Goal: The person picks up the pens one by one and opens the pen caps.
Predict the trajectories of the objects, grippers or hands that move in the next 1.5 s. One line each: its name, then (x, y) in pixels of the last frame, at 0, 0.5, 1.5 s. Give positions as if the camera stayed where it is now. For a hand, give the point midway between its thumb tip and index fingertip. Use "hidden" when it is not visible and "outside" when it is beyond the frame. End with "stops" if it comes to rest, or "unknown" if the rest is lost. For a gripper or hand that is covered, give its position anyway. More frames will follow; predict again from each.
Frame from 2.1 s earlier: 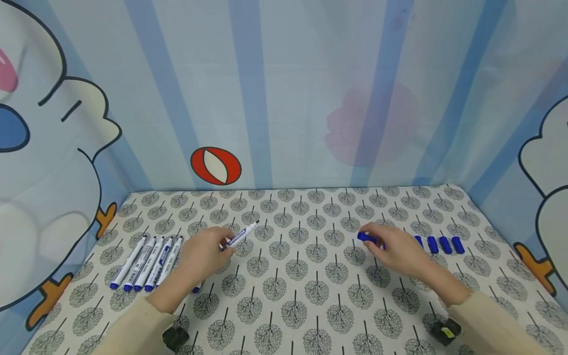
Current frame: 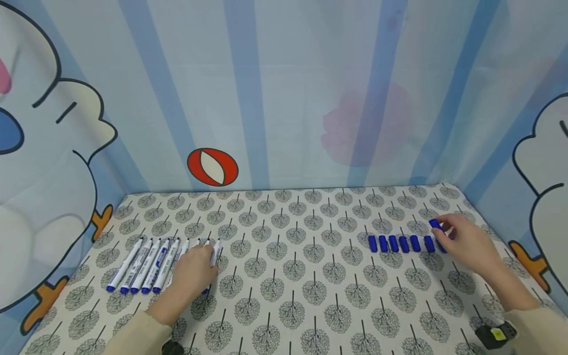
blue pen cap: (436, 225) (463, 228) hidden
right hand: (422, 222) (446, 223) unknown

